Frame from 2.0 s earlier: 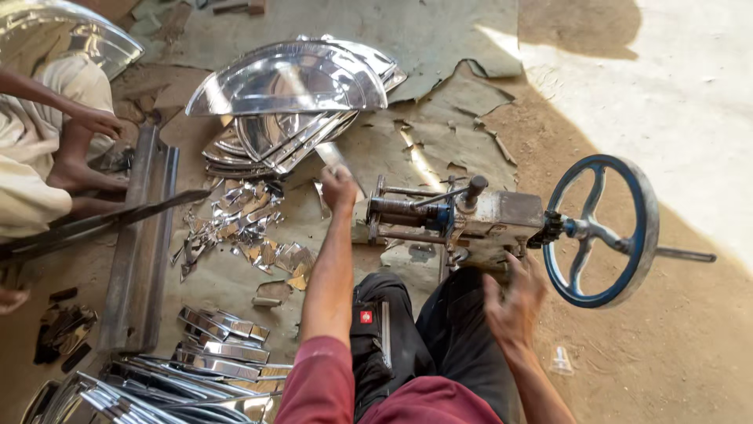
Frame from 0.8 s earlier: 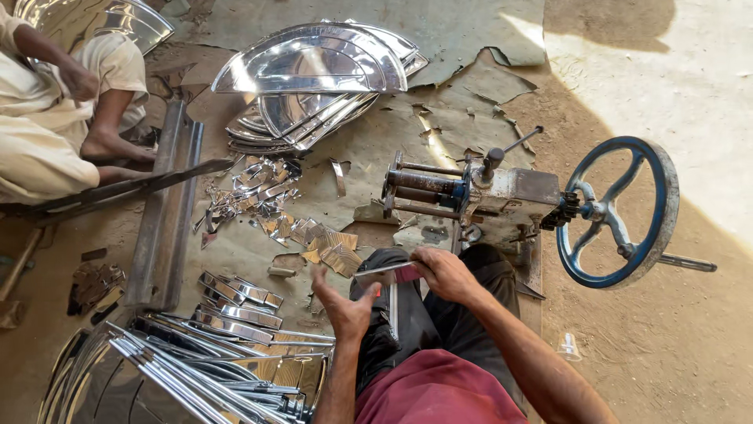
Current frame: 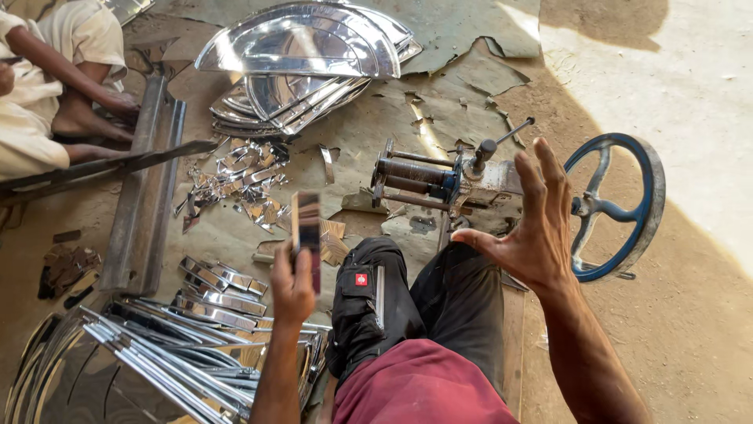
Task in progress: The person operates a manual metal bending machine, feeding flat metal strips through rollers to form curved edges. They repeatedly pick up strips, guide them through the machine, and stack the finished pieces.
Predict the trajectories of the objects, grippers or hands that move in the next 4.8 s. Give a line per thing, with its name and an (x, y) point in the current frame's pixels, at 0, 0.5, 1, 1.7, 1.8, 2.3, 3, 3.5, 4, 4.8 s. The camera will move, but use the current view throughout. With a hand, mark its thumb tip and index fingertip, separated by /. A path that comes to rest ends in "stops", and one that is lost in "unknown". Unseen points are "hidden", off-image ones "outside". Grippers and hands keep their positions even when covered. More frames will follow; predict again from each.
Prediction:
shiny metal strip: (307, 238) (358, 217) (359, 206) (363, 209) (363, 210) (362, 208) (365, 201) (367, 183) (371, 168) (375, 138)
left hand: (304, 255)/(307, 258) (356, 211)/(352, 192) (358, 199)/(358, 182) (361, 205)/(358, 183) (360, 204)/(357, 181) (358, 201)/(359, 180) (362, 192)/(362, 177) (365, 177)/(365, 184) (368, 157)/(367, 164) (374, 123)/(370, 127)
right hand: (456, 244)/(526, 155) (625, 149)/(657, 149) (584, 268)/(606, 277) (486, 144)/(525, 142) (485, 136)/(514, 129) (560, 113)/(603, 130) (636, 250)/(647, 245) (633, 240)/(630, 246) (629, 139)/(647, 151) (566, 230)/(588, 233)

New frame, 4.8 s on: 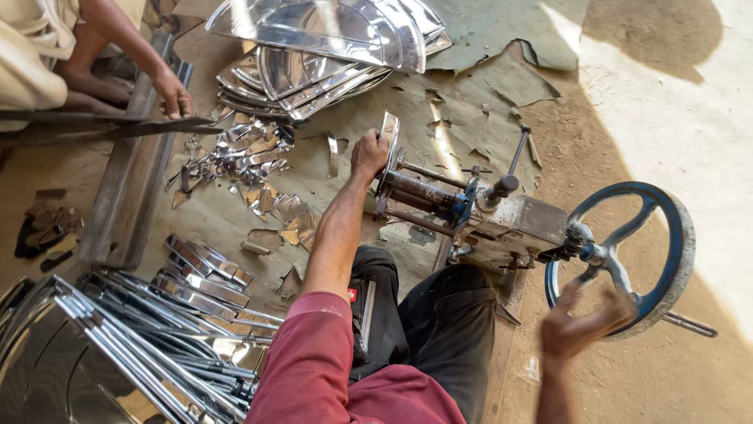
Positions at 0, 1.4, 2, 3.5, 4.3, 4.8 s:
shiny metal strip: (386, 144) (367, 211) (370, 193) (356, 151) (367, 215) (372, 189)
left hand: (387, 128)/(383, 131) (363, 202)/(364, 183) (375, 179)/(370, 180) (359, 144)/(357, 132) (362, 210)/(363, 189) (373, 181)/(370, 173)
right hand: (577, 283)/(601, 290) (670, 212)/(695, 227) (678, 186)/(715, 193) (575, 291)/(607, 286) (644, 177)/(693, 174) (617, 322)/(633, 331)

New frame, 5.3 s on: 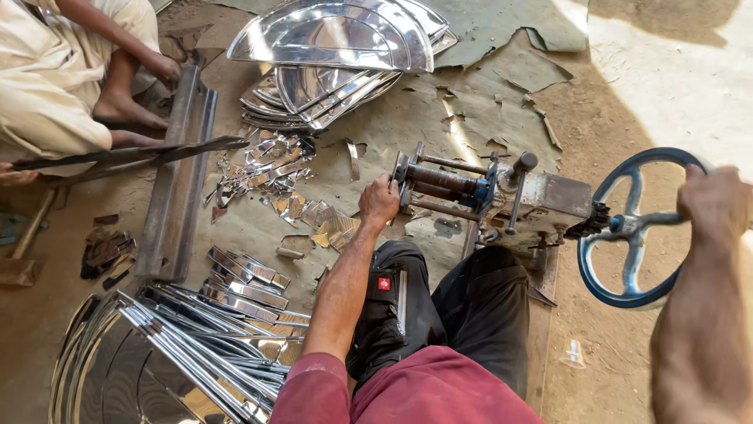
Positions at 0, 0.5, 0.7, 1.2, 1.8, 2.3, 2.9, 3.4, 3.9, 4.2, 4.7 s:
shiny metal strip: (394, 179) (404, 156) (405, 155) (379, 125) (390, 211) (398, 187) (400, 178) (406, 155) (396, 134) (338, 140) (207, 321)
blue handwheel: (645, 227) (652, 231) (643, 232) (652, 229) (645, 226) (649, 226) (644, 227) (650, 226) (652, 227) (653, 224) (616, 211)
roller adjusting lever with knob: (519, 194) (519, 194) (519, 194) (519, 194) (519, 194) (519, 194) (519, 194) (519, 194) (519, 194) (519, 194) (475, 163)
left hand: (397, 179)/(394, 175) (405, 150)/(402, 150) (405, 149)/(400, 151) (381, 114)/(378, 109) (387, 218)/(386, 193) (395, 187)/(393, 181) (399, 180)/(396, 177) (409, 147)/(406, 148) (394, 125)/(394, 127) (340, 132)/(338, 136) (309, 261)/(297, 254)
right hand: (682, 173)/(698, 199) (702, 211)/(735, 216) (697, 169)/(724, 183) (582, 300)/(608, 303) (536, 66)/(557, 71) (671, 274)/(684, 275) (693, 165)/(711, 184) (707, 198)/(751, 192) (644, 293)/(657, 298) (554, 273)/(578, 267) (456, 198)/(482, 154)

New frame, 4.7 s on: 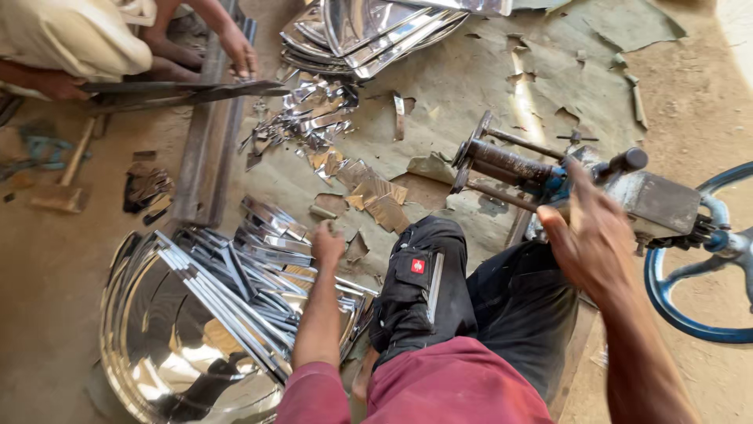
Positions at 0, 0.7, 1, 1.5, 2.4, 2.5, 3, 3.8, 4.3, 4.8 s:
shiny metal strip: hidden (376, 203) (400, 216) (426, 195) (440, 177) (446, 171) (444, 168) (453, 146) (467, 120) (468, 114)
blue handwheel: (715, 253) (715, 253) (715, 253) outside outside outside (751, 247) (748, 245) outside outside
roller adjusting lever with knob: (602, 174) (646, 114) (646, 113) (642, 120) stops
left hand: (343, 224)/(331, 215) (411, 224)/(384, 189) (410, 214)/(393, 193) (429, 167)/(428, 158) (449, 151)/(445, 129) (450, 146)/(447, 125) (442, 160)/(438, 133) (455, 133)/(454, 136) (471, 102)/(468, 103) (475, 95)/(470, 95)
right hand: (538, 196)/(581, 140) (577, 131)/(643, 116) (570, 126)/(624, 118) outside outside outside outside outside (752, 328)/outside outside

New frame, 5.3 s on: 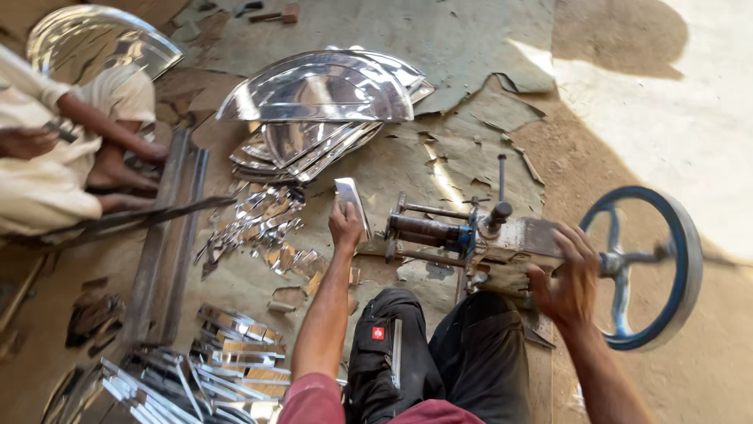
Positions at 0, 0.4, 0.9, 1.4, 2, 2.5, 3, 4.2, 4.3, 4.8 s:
shiny metal strip: (352, 207) (353, 267) (377, 260) (381, 253) (381, 232) (382, 221) (387, 194) (376, 259) (379, 256) (379, 233)
roller adjusting lever with knob: (501, 185) (506, 207) (520, 233) stops
left hand: (349, 196)/(345, 188) (349, 265)/(341, 246) (371, 254)/(370, 236) (377, 237)/(371, 220) (380, 223)/(379, 226) (384, 209)/(381, 215) (388, 179)/(388, 186) (373, 254)/(366, 235) (375, 254)/(370, 235) (383, 231)/(376, 227)
right hand: (530, 269)/(558, 238) (480, 209)/(512, 210) (667, 200)/(687, 210) (654, 305)/(708, 305) (633, 325)/(633, 332) (662, 188)/(680, 207) (610, 355)/(631, 366) (660, 200)/(678, 205) (663, 223)/(678, 228) (675, 262)/(693, 268)

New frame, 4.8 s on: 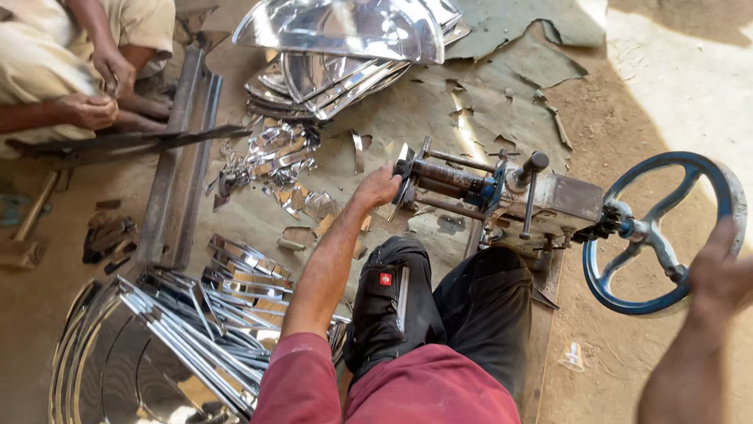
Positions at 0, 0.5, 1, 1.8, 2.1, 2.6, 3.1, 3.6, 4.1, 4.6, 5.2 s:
shiny metal strip: (398, 177) (399, 171) (409, 149) (345, 149) (371, 215) (397, 200) (401, 179) (401, 178) (405, 162) (409, 156) (415, 137)
blue handwheel: (664, 233) (660, 235) (663, 237) (666, 231) (666, 231) (645, 234) (660, 234) (654, 233) (656, 236) (658, 235) (658, 241)
roller adjusting lever with knob: (531, 197) (531, 197) (531, 197) (531, 197) (512, 145) stops
left hand: (402, 175)/(395, 170) (401, 160)/(398, 169) (411, 134)/(406, 143) (342, 140)/(345, 140) (369, 212)/(362, 189) (393, 196)/(391, 176) (403, 173)/(400, 169) (400, 174)/(399, 170) (407, 155)/(405, 156) (411, 146)/(407, 146) (418, 123)/(413, 128)
right hand: (709, 234)/(725, 242) (704, 232)/(710, 236) (725, 190)/(725, 202) (531, 258)/(568, 240) (460, 102)/(459, 105) (706, 186)/(690, 204) (681, 286)/(695, 291) (673, 164)/(693, 169) (689, 259)/(715, 266) (685, 209)/(718, 218) (713, 173)/(732, 184)

